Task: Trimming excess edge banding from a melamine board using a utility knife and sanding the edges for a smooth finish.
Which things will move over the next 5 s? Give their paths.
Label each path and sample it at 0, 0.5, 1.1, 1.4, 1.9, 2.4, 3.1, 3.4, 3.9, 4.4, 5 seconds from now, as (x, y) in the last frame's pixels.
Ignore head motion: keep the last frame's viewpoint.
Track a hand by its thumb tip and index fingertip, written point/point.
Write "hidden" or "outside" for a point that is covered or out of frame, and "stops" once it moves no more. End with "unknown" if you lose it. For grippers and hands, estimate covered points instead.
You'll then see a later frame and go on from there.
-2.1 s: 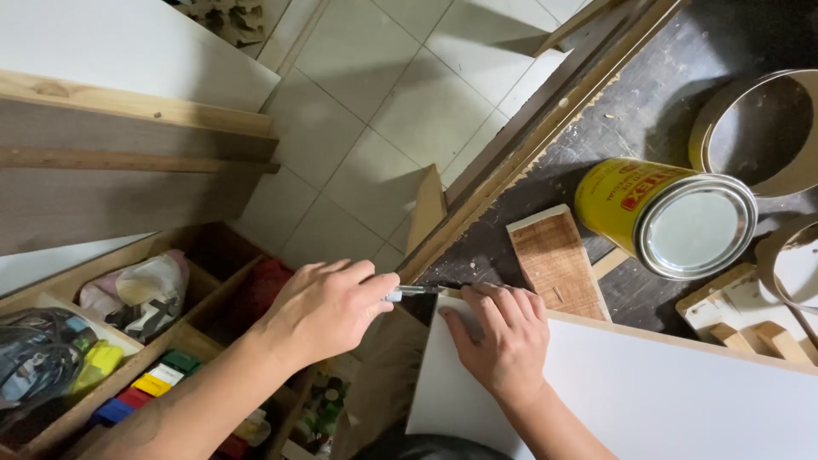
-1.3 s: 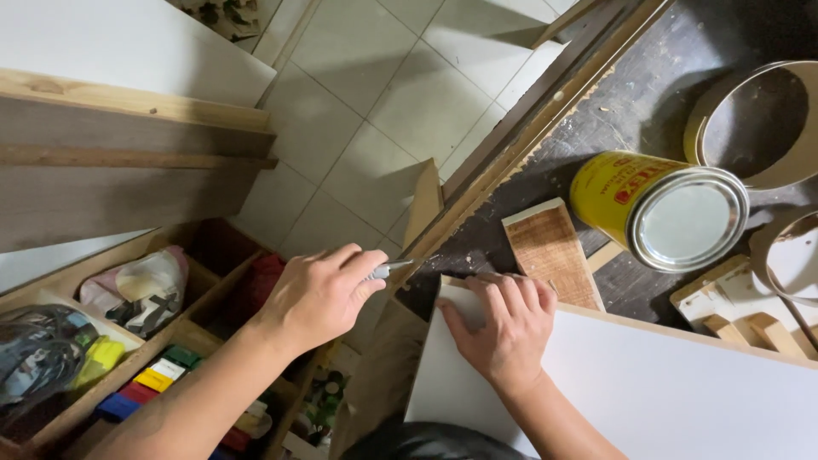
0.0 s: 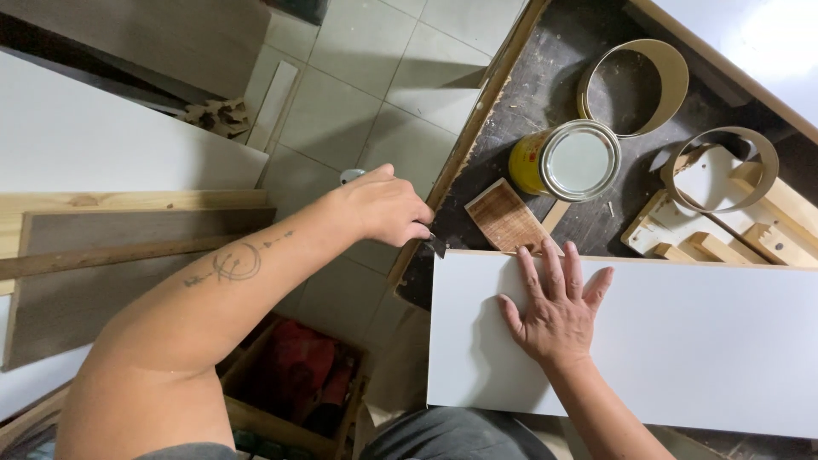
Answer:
white melamine board: (639, 340) (647, 338) (651, 347) (648, 345) (642, 347) (635, 345) (612, 339) (601, 342) (599, 343) (621, 342) (672, 354)
grey utility knife: (415, 230) (414, 244) (402, 267) (401, 278) (405, 315) (413, 352) (429, 395) (432, 402) (441, 426) outside (436, 459)
left hand: (430, 234)/(418, 231) (426, 253)/(408, 246) (415, 276)/(393, 269) (416, 288)/(395, 281) (421, 326)/(405, 316) (427, 364)/(414, 348) (443, 402)/(429, 387) (443, 406)/(421, 408) (452, 429)/(435, 424) outside outside
right hand: (505, 298)/(518, 251) (510, 294)/(519, 249) (504, 297)/(515, 254) (503, 299)/(513, 255) (504, 299)/(514, 255) (500, 299)/(517, 254) (496, 297)/(519, 261) (495, 296)/(520, 263) (498, 297)/(521, 269) (497, 299)/(522, 266) (527, 354)/(546, 278)

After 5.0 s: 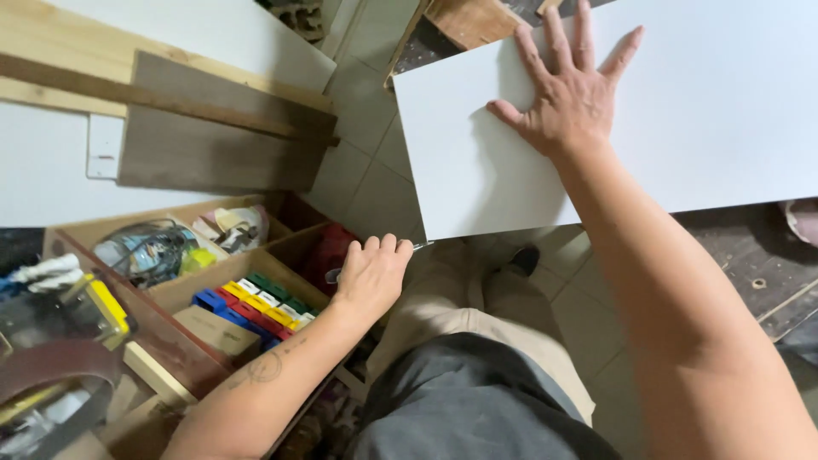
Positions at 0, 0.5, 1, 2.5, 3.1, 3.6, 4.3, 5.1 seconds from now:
white melamine board: (652, 109) (653, 109) (652, 110) (648, 114) (646, 113) (645, 114) (653, 109) (625, 104)
grey utility knife: (399, 253) (399, 252) (398, 250) (393, 250) (394, 250) (363, 255) (420, 249) (414, 222)
left hand: (384, 263)/(397, 256) (385, 256)/(396, 261) (389, 253)/(402, 257) (380, 257)/(392, 258) (385, 254)/(396, 257) (382, 247)/(389, 248) (416, 241)/(422, 242) (434, 227)/(422, 231)

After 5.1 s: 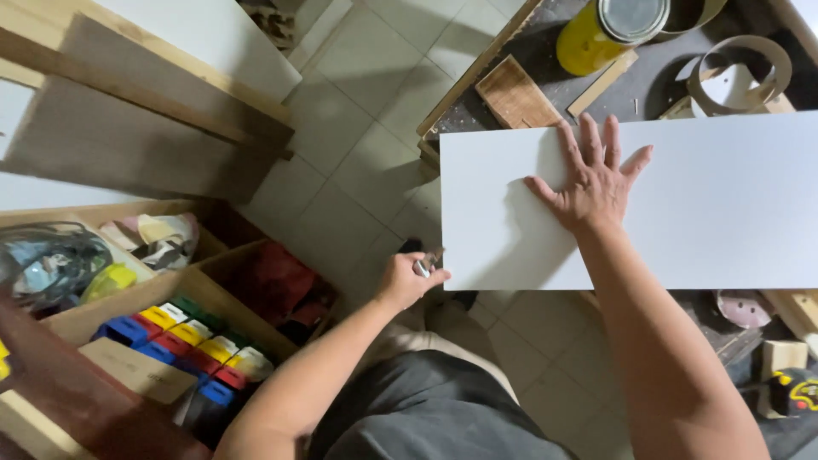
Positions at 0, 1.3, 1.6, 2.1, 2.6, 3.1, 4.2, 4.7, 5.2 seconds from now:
white melamine board: (652, 204) (669, 204) (674, 203) (680, 199) (647, 199) (721, 200) (716, 240) outside (709, 265)
grey utility knife: (423, 267) (426, 235) (432, 185) (420, 151) (414, 241) (417, 247) (449, 215) (436, 229) (425, 242)
left hand: (445, 275)/(430, 277) (447, 243)/(440, 204) (450, 192)/(439, 146) (445, 149)/(432, 131) (443, 211)/(424, 213) (424, 203)/(416, 212) (508, 200)/(490, 166) (501, 223)/(481, 186) (465, 239)/(453, 214)
right hand: (532, 175)/(559, 121) (527, 172)/(560, 118) (530, 170)/(560, 116) (533, 172)/(562, 116) outside outside outside unknown

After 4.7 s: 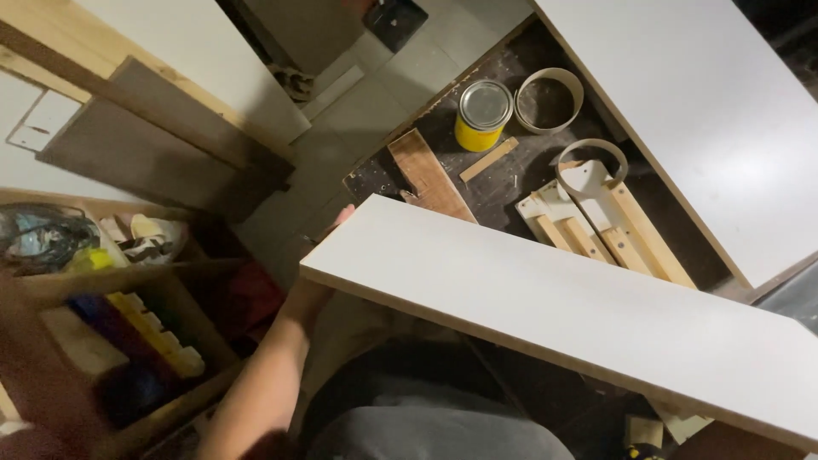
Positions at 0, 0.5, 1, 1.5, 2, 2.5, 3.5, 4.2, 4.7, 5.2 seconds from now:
white melamine board: (562, 313) (568, 336) (554, 333) (577, 327) (541, 316) (510, 306) (504, 285) (515, 293) (534, 306) (556, 322)
grey utility knife: (293, 252) (293, 264) (296, 283) (327, 290) (314, 274) (329, 175) (379, 202) (420, 175) (460, 185) (444, 187)
left hand: (341, 254)/(344, 226) (326, 267)/(330, 247) (339, 284)/(335, 265) (355, 286)/(349, 271) (339, 268)/(326, 262) (325, 177)/(325, 181) (381, 206)/(379, 194) (421, 191)/(422, 160) (465, 194)/(481, 173) (373, 239)/(376, 225)

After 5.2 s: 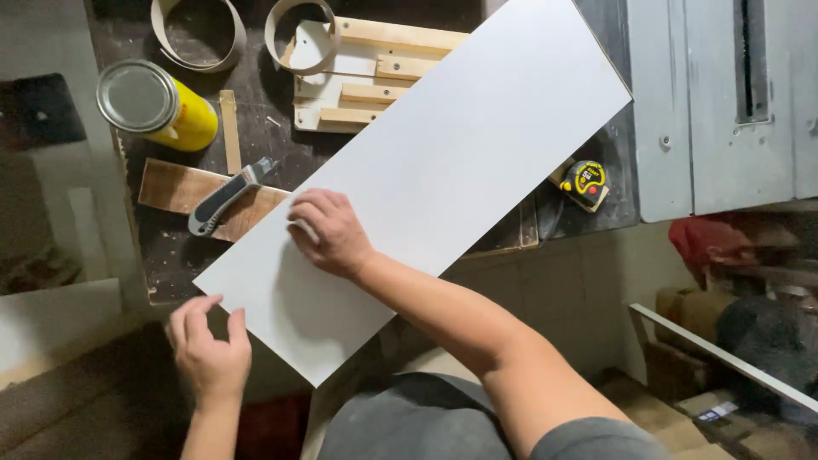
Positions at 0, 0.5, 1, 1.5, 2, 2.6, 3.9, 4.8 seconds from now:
white melamine board: (428, 179) (437, 178) (447, 165) (427, 192) (427, 192) (414, 225) stops
pale wooden sanding block: (570, 181) (570, 181) (575, 179) (605, 220) (240, 386) (276, 369) (189, 299) (229, 323)
yellow and black tape measure: (584, 180) (597, 174) (615, 181) (633, 189) hidden hidden hidden hidden
left hand: (234, 309)/(216, 299) (312, 342)/(308, 336) (354, 362)/(355, 366) (404, 374)/(404, 362) (252, 387)/(238, 367) (272, 377)/(284, 381) (192, 309)/(187, 289) (233, 331)/(221, 313)
right hand: (298, 223)/(299, 217) (579, 183)/(611, 154) (573, 185)/(596, 166) (594, 244)/(607, 257) (264, 280)/(246, 263) (229, 264)/(233, 246) stops

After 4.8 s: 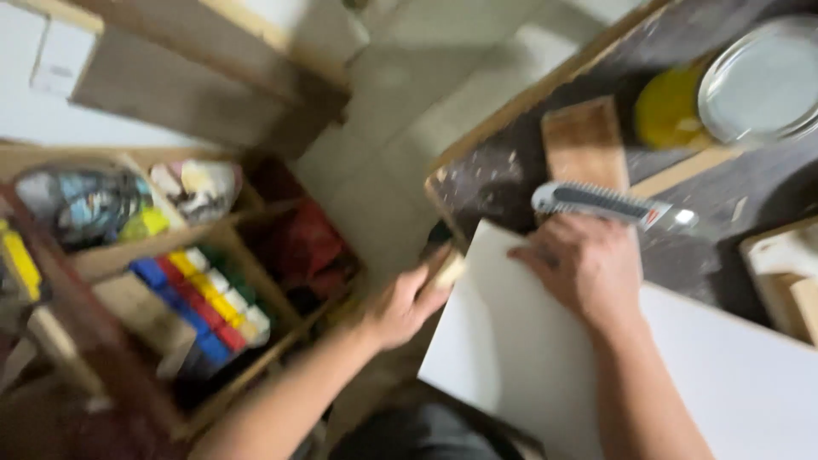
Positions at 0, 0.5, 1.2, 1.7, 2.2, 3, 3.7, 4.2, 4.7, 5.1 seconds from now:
white melamine board: (626, 371) (609, 378) (671, 384) (671, 384) (671, 384) (679, 404) (671, 400) (670, 396) (668, 393) (673, 388)
grey utility knife: (603, 206) (603, 206) (603, 206) (615, 201) (562, 180) (454, 180) (454, 194) (453, 206) (447, 220) (442, 243)
pale wooden sanding block: (446, 272) (415, 323) (397, 335) (783, 433) (799, 456) stops
left hand: (445, 289)/(447, 251) (411, 341)/(419, 321) (393, 365)/(405, 310) (614, 238)/(633, 191) (554, 209)/(573, 197) (459, 199)/(457, 184) (456, 209)/(450, 192) (458, 224)/(446, 204) (448, 235)/(435, 212) (442, 263)/(431, 240)
right hand: (517, 252)/(535, 244) (500, 248)/(533, 246) (486, 310)/(508, 275) outside/(788, 453) (730, 459)/outside (572, 302)/(628, 265) (574, 300)/(628, 265) stops

